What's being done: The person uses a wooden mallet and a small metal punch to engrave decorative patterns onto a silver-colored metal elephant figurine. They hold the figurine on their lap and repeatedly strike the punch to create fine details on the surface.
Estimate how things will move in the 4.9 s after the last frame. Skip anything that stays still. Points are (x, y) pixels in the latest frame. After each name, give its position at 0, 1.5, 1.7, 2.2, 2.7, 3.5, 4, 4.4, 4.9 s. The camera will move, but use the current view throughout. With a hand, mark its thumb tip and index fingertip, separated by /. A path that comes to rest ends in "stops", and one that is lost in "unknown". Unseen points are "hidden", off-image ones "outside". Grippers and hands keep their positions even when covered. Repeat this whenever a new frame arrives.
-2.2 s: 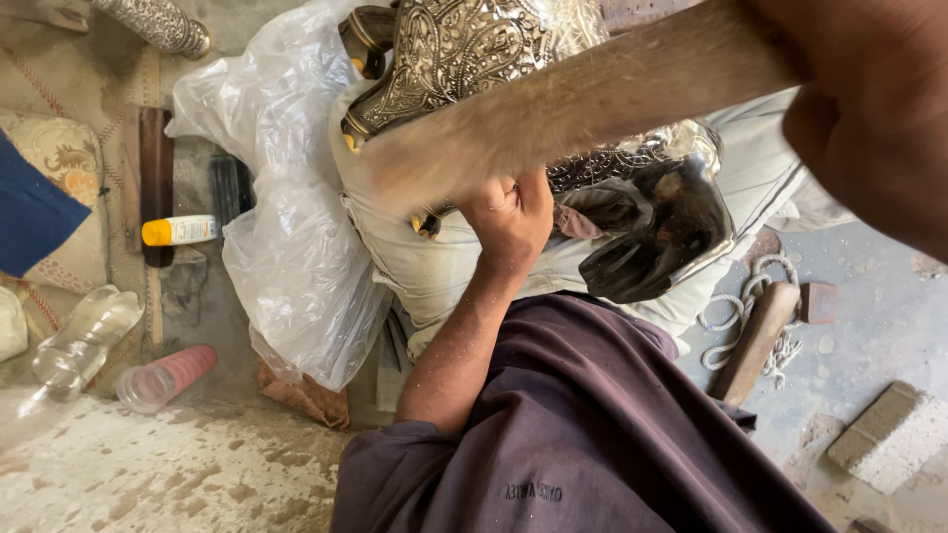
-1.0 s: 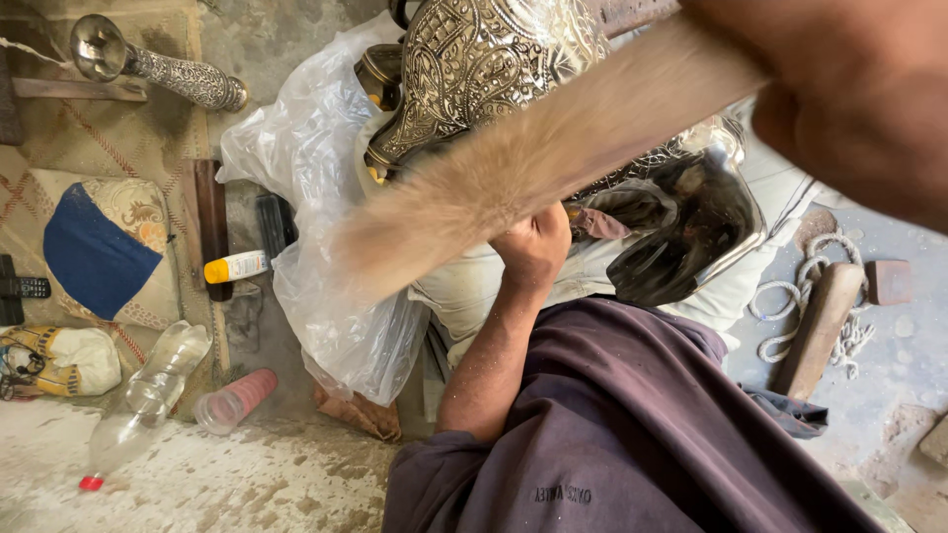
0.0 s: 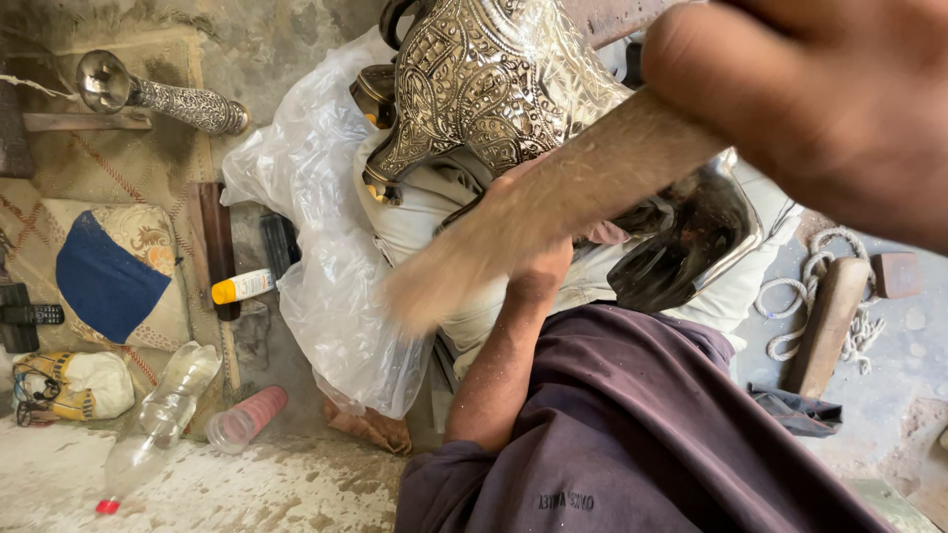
wooden stick mallet: (578, 192) (534, 258) (551, 238) (543, 230) (563, 220) (553, 215) (563, 212) (521, 260) (550, 218)
right hand: (668, 124)/(661, 66) (617, 147)/(603, 73) (663, 136)/(672, 73) (632, 176)/(672, 88) (644, 155)/(650, 87) (636, 187)/(685, 115) (627, 189)/(665, 130) (620, 178)/(648, 127) (624, 202)/(657, 151)

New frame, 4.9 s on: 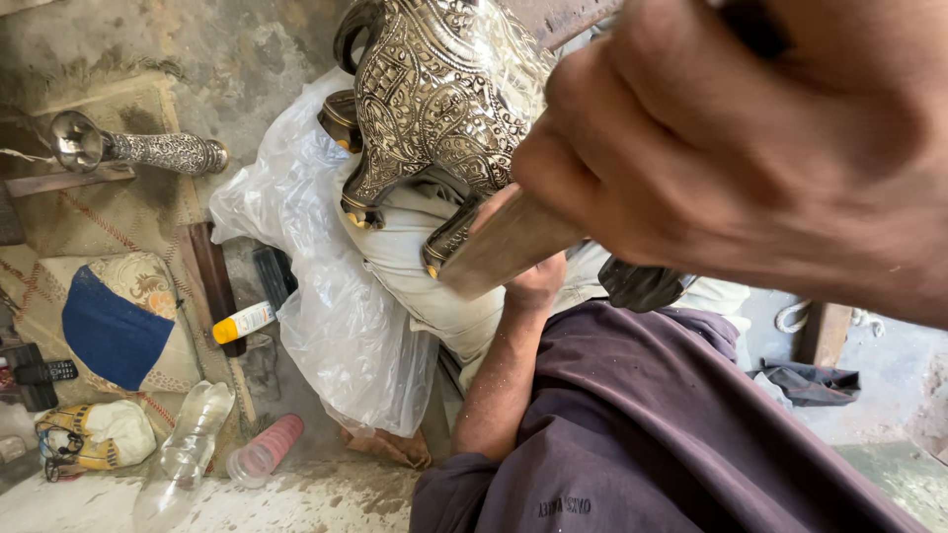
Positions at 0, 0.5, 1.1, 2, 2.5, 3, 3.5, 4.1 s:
wooden stick mallet: (521, 237) (477, 340) (462, 343) (516, 245) (599, 219) (776, 104) (765, 108) outside
small metal punch: hidden (504, 228) (493, 243) hidden hidden (426, 270) (404, 220) outside
engraved silver elephant figurine: (474, 121) (474, 121) (474, 121) (474, 121) (474, 121) (540, 144) (522, 146) (517, 131)
left hand: (553, 191)/(520, 170) (556, 190)/(520, 171) (559, 191)/(520, 174) (568, 191)/(522, 177) (511, 248)/(450, 238) (439, 266)/(413, 261) (418, 220)/(392, 207) outside
right hand: (600, 206)/(624, 154) (608, 199)/(619, 144) (597, 194)/(603, 127) (577, 174)/(571, 81) (665, 117)/(707, 10) (742, 177)/(730, 188) (708, 200)/(716, 215) (745, 103)/(768, 46)

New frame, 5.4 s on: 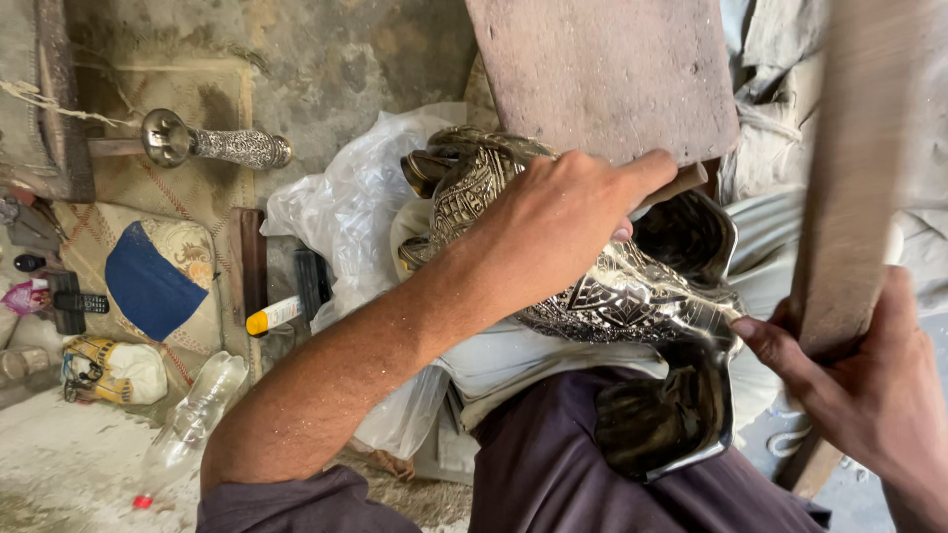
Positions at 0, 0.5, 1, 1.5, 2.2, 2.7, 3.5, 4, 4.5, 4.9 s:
wooden stick mallet: (855, 192) (808, 212) (803, 198) (872, 203) (772, 185) (883, 198) (841, 188) (804, 177) (717, 146) (684, 124)
small metal punch: (664, 192) (655, 188) (671, 184) (668, 190) (657, 199) (656, 200) (659, 206) (652, 209) (619, 212) (584, 213)
left hand: (625, 188)/(658, 171) (626, 188)/(652, 168) (617, 183)/(653, 166) (605, 188)/(652, 169) (598, 192)/(648, 177) (595, 202)/(645, 187) (599, 212)/(648, 186) (592, 213)/(643, 184) (602, 230)/(616, 198) (589, 230)/(583, 199)
right hand: (755, 341)/(834, 300) (770, 337)/(836, 291) (780, 338)/(833, 304) (771, 321)/(814, 283) (775, 329)/(825, 284) (774, 324)/(843, 283) (771, 300)/(838, 237) (804, 284)/(852, 243) (830, 232)/(873, 166) (839, 203)/(857, 127)

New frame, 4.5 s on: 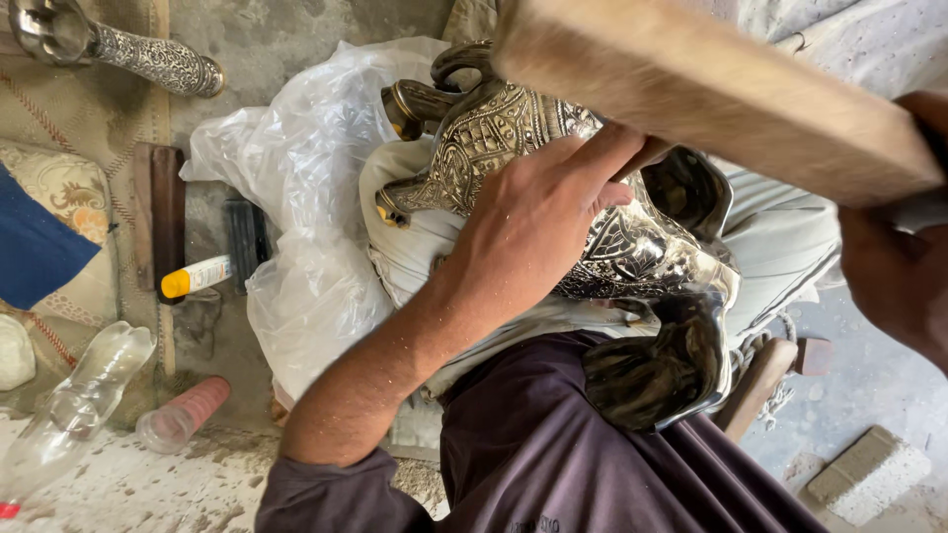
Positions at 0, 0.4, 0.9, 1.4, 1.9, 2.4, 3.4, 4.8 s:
wooden stick mallet: (726, 101) (704, 71) (686, 70) (659, 103) (659, 139) (581, 113) (653, 183) (619, 168)
small metal punch: (640, 157) (606, 155) (570, 160) (592, 180) (579, 190) (580, 195) hidden (570, 232)
left hand: (618, 177)/(640, 140) (610, 174)/(608, 139) (594, 184)/(574, 153) (612, 197)/(586, 170) (604, 205)/(582, 184) (608, 209)/(589, 198) (593, 224)/(574, 218) (600, 245)/(575, 246)
right hand: (824, 190)/(877, 123) (845, 157)/(880, 78) (862, 158)/(869, 80) (857, 174)/(840, 105) (883, 186)/(839, 120) (893, 186)/(846, 122) (835, 204)/(829, 144) (834, 184)/(832, 141)

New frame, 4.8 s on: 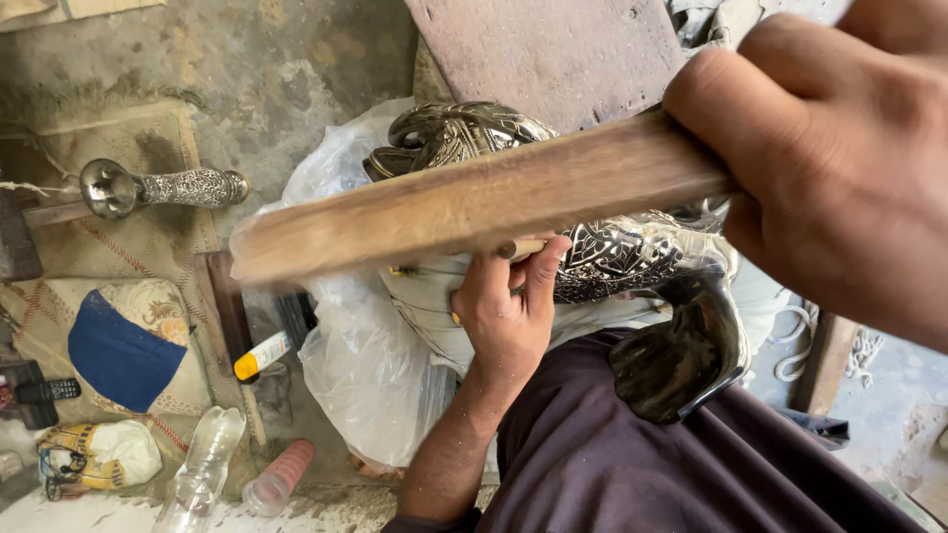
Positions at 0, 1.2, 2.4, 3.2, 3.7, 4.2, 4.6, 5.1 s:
wooden stick mallet: (518, 192) (818, 167) (818, 271) (715, 260) (704, 183) (733, 215) (725, 271) (770, 259)
small metal punch: (526, 247) (584, 186) (650, 230) (642, 220) (565, 199) (601, 203) (632, 203) (639, 223)
left hand: (556, 250)/(535, 258) (596, 213)/(607, 155) (615, 220)/(657, 217) (612, 211)/(632, 206) (568, 226)/(569, 189) (580, 216)/(606, 193) (602, 209)/(644, 178) (600, 216)/(639, 196)
right hand: (708, 145)/(684, 112) (753, 283)/(787, 298) (742, 324)/(773, 300) (729, 304)/(751, 275) (752, 261)/(783, 240) (754, 277)/(778, 257) (774, 323)/(785, 294) (739, 292)/(776, 271)

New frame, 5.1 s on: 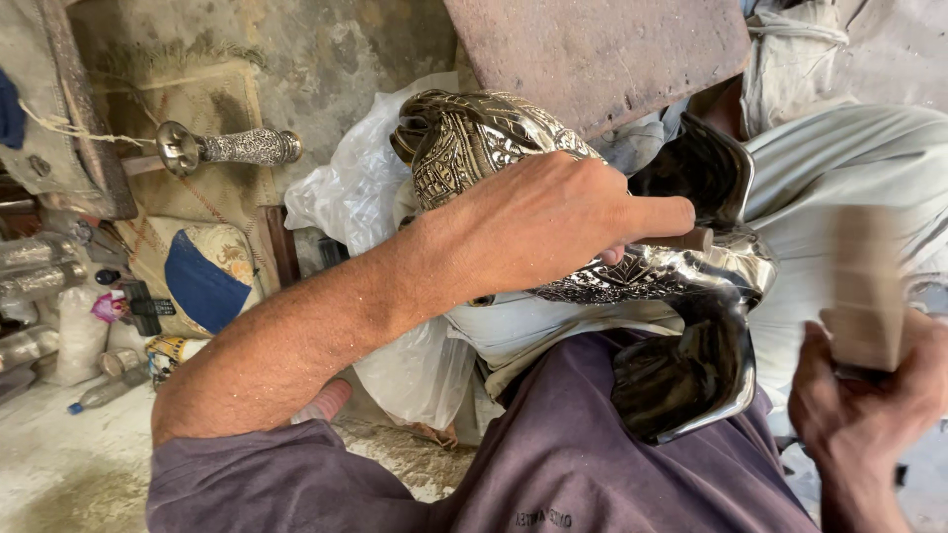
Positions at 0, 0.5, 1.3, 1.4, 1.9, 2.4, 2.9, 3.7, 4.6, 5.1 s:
wooden stick mallet: (867, 296) (900, 327) (796, 285) (892, 312) (881, 321) (866, 314) (846, 272) (891, 298) (896, 274) (916, 272)
small metal punch: (670, 241) (663, 234) (660, 244) (667, 232) (670, 233) (668, 231) (662, 233) (658, 229) (657, 233) (604, 206)
left hand: (625, 226)/(677, 210) (609, 218)/(664, 215) (622, 220)/(665, 211) (615, 220)/(670, 205) (619, 219)/(664, 208) (612, 220)/(660, 209) (601, 209)/(657, 200) (592, 198)/(650, 194) (600, 203)/(665, 187) (545, 203)/(587, 188)
right hand: (813, 328)/(870, 313) (793, 327)/(850, 303) (780, 326)/(825, 309) (780, 322)/(829, 306) (789, 322)/(823, 299) (794, 314)/(843, 296) (798, 320)/(851, 301) (788, 311)/(836, 292) (865, 313)/(848, 311) (811, 310)/(859, 295)

